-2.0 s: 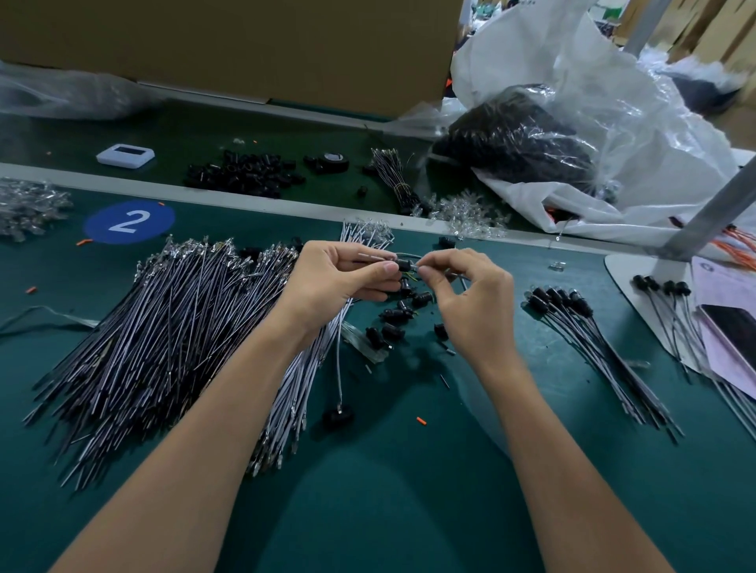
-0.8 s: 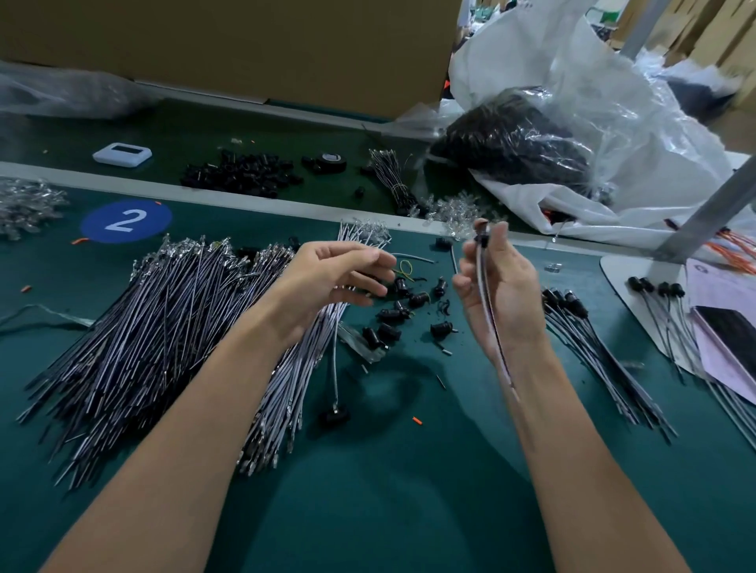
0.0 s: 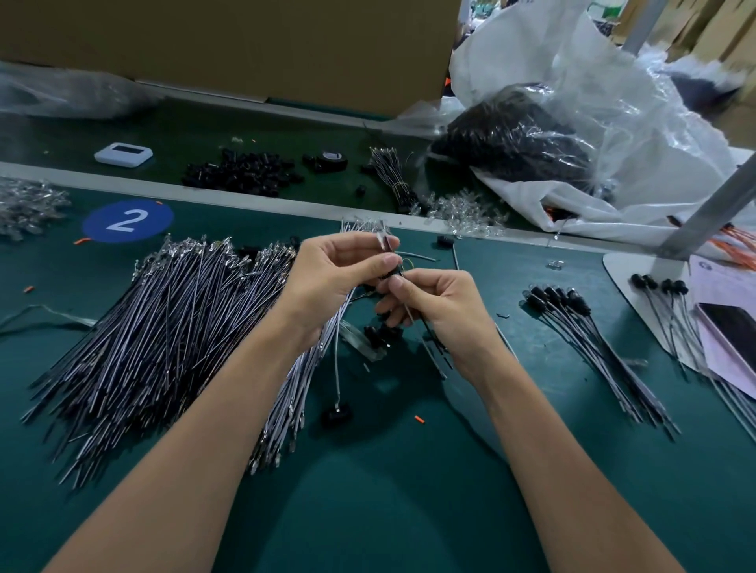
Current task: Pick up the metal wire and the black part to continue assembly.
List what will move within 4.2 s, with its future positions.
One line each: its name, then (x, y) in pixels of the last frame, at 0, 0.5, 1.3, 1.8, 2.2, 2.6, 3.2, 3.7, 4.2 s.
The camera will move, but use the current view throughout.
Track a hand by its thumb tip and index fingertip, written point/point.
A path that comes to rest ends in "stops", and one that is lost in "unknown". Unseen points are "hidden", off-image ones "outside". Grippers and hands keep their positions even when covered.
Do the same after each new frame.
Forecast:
black socket with two wires: (393, 267) (390, 261) (379, 255) (379, 257) (387, 264) (400, 251) (398, 235) (376, 220) (365, 228)
left hand: (397, 260)/(397, 241) (388, 243)/(389, 241) (371, 235)/(376, 228) (377, 238)/(380, 233) (383, 247)/(387, 242) (406, 267)/(406, 248) (406, 249)/(411, 236) (380, 237)/(393, 234) (362, 234)/(373, 241)
right hand: (390, 281)/(378, 289) (387, 282)/(381, 288) (390, 279)/(389, 282) (389, 281)/(385, 281) (384, 280)/(381, 276) (399, 272)/(395, 270) (387, 275)/(386, 272) (378, 279)/(375, 287) (451, 298)/(410, 274)

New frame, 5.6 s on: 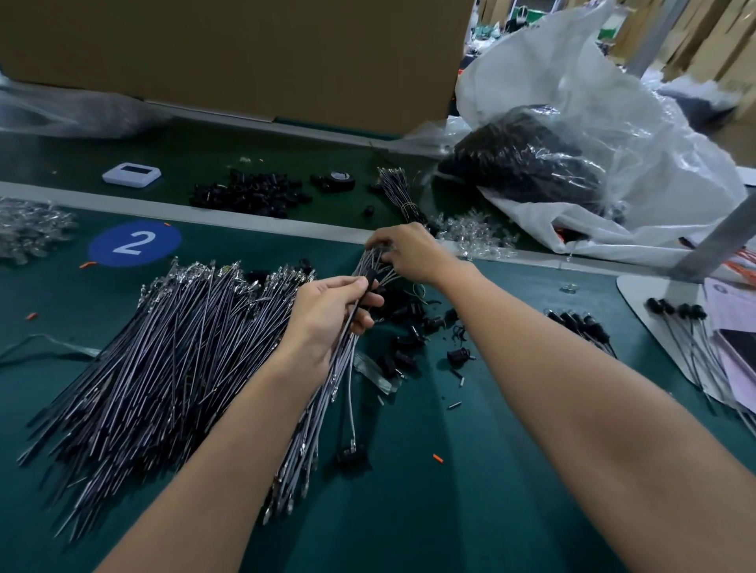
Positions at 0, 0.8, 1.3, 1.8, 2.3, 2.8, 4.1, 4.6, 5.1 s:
black socket with two wires: (371, 285) (375, 282) (375, 283) (375, 288) (407, 296) (419, 300) (433, 307) (705, 257) hidden
bunch of small clear bulbs: hidden hidden (436, 263) hidden hidden hidden (459, 282) stops
left hand: (364, 282)/(377, 288) (370, 286)/(378, 293) (368, 287)/(379, 293) (369, 286)/(379, 292) (396, 300)/(410, 288) (409, 303)/(424, 293) (429, 311)/(434, 303) (356, 241)/(378, 254) (326, 244)/(354, 260)
right hand: (389, 254)/(368, 246) (396, 264)/(391, 246) (427, 265)/(428, 265) (400, 253)/(386, 246) (426, 298)/(427, 290) (434, 294)/(437, 291) (436, 308)/(438, 297) (738, 225)/(679, 234) (429, 335)/(428, 344)

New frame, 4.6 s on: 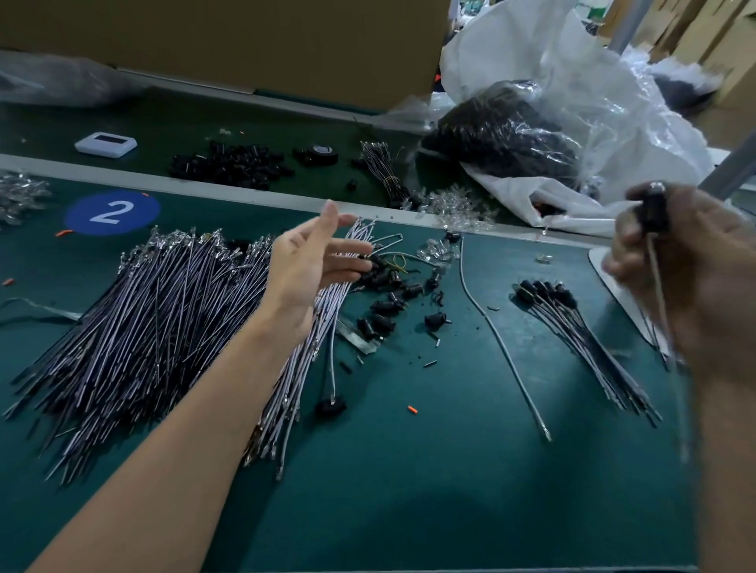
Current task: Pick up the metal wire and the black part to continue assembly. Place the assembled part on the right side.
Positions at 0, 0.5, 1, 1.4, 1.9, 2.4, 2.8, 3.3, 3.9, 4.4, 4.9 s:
black plastic socket: (331, 406) (331, 406) (331, 406) (331, 406) (331, 406) (365, 426) hidden hidden hidden hidden (389, 238)
light grey wire: (332, 358) (332, 358) (333, 362) (375, 292) (458, 265) (435, 254) (436, 260) (429, 261) (428, 264) (427, 261) (426, 257)
left hand: (334, 205)/(357, 220) (305, 210)/(334, 227) (291, 211)/(326, 227) (295, 211)/(330, 228) (438, 351)/(393, 328) (371, 421)/(398, 395) (342, 356)/(347, 289) (240, 293)/(228, 286) (233, 295)/(235, 285) (380, 282)/(396, 274) (407, 252)/(399, 236)
right hand: (682, 181)/(631, 192) (406, 298)/(405, 306) (328, 358)/(355, 367) (372, 309)/(381, 323) (455, 275)/(454, 252) (459, 270)/(453, 270) (461, 279)/(453, 280) (456, 280)/(450, 281) (452, 282)/(445, 284) (441, 275)/(437, 274) (446, 280)/(443, 278)

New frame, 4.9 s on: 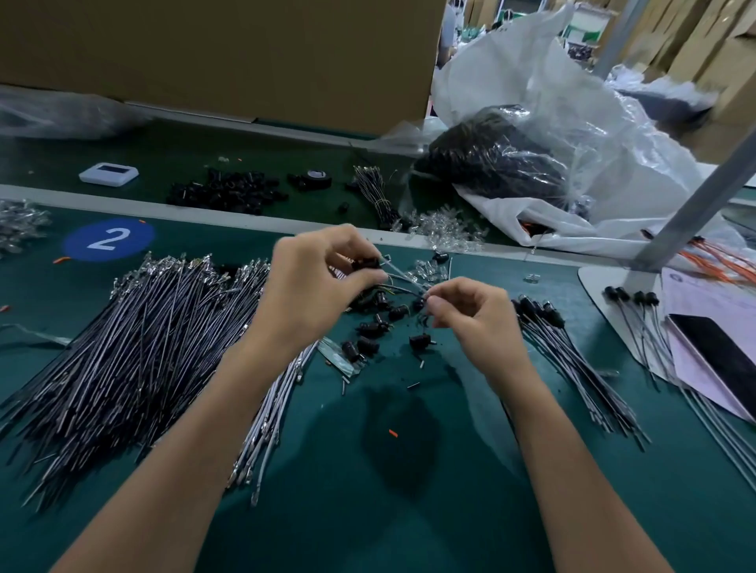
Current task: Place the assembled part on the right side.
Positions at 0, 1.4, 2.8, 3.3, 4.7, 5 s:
black plastic socket: (366, 262) (363, 280) (395, 296) (374, 275) (393, 292) (403, 303)
light grey wire: (408, 280) (412, 279) (406, 259) (429, 267) (419, 288) (437, 313)
black wire: (404, 289) (405, 283) (415, 300) (424, 286) (434, 305) (437, 318)
left hand: (385, 276)/(378, 261) (364, 292)/(367, 266) (394, 306)/(391, 284) (368, 273)/(372, 273) (386, 287)/(393, 286) (392, 297)/(400, 302)
right hand: (428, 302)/(423, 300) (432, 295)/(427, 295) (421, 293)/(419, 293) (455, 281)/(450, 277) (411, 299)/(413, 277) (397, 306)/(399, 294)

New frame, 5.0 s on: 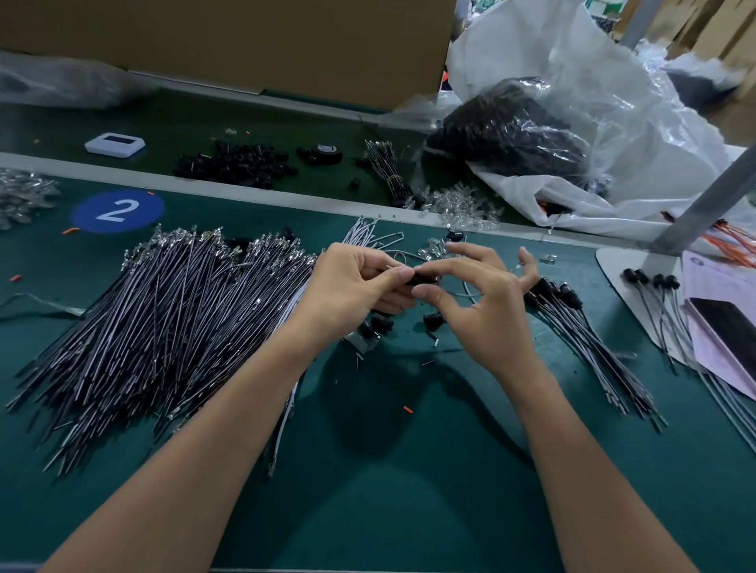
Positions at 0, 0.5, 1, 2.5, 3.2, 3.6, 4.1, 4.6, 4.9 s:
black plastic socket: (421, 279) (457, 263) (527, 231) (407, 257) (407, 258) (401, 256) (400, 260) (409, 263) (412, 262)
light grey wire: (455, 291) (413, 251) (465, 272) (439, 317) (424, 312) (405, 332) (407, 334) (413, 339) (417, 337)
black wire: (455, 295) (419, 258) (497, 261) (436, 310) (432, 311) hidden hidden hidden hidden
left hand: (408, 273)/(417, 278) (385, 242)/(389, 254) (407, 306)/(432, 287) (401, 244)/(407, 238) (405, 240)/(403, 239) (398, 240)/(401, 237) (401, 242)/(403, 237) (409, 249)/(412, 245) (413, 250)/(411, 243)
right hand: (413, 283)/(415, 270) (455, 267)/(457, 257) (532, 229)/(510, 227) (413, 278)/(410, 281) (411, 275)/(414, 286) (409, 278)/(416, 289) (405, 282)/(406, 287) (407, 278)/(405, 276) (410, 275)/(407, 273)

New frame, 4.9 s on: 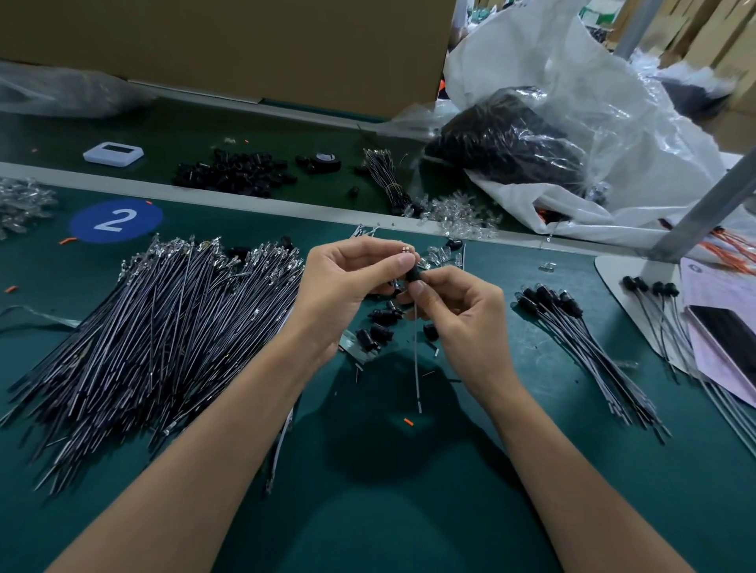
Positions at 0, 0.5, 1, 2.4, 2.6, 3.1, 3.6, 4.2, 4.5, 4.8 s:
black plastic socket: (412, 272) (422, 264) (414, 246) (410, 275) (413, 277) (421, 287) (425, 294) (651, 249) (615, 282) (638, 281)
light grey wire: (417, 347) (423, 341) (418, 353) (325, 367) (320, 369) hidden hidden (596, 303) (630, 319) (660, 333)
left hand: (413, 261)/(411, 253) (431, 286)/(428, 249) (420, 265)/(422, 237) (402, 285)/(412, 271) (405, 287)/(417, 273) (416, 291)/(414, 281) (420, 296)/(423, 291) (362, 219)/(390, 240) (325, 207)/(362, 239) (316, 212)/(335, 224)
right hand: (410, 285)/(407, 283) (417, 278)/(417, 279) (405, 285)/(408, 295) (429, 273)/(419, 273) (432, 271)/(424, 273) (428, 279)/(430, 280) (428, 293)/(434, 296) (682, 225)/(641, 238) (611, 260)/(599, 282) (481, 283)/(486, 274)

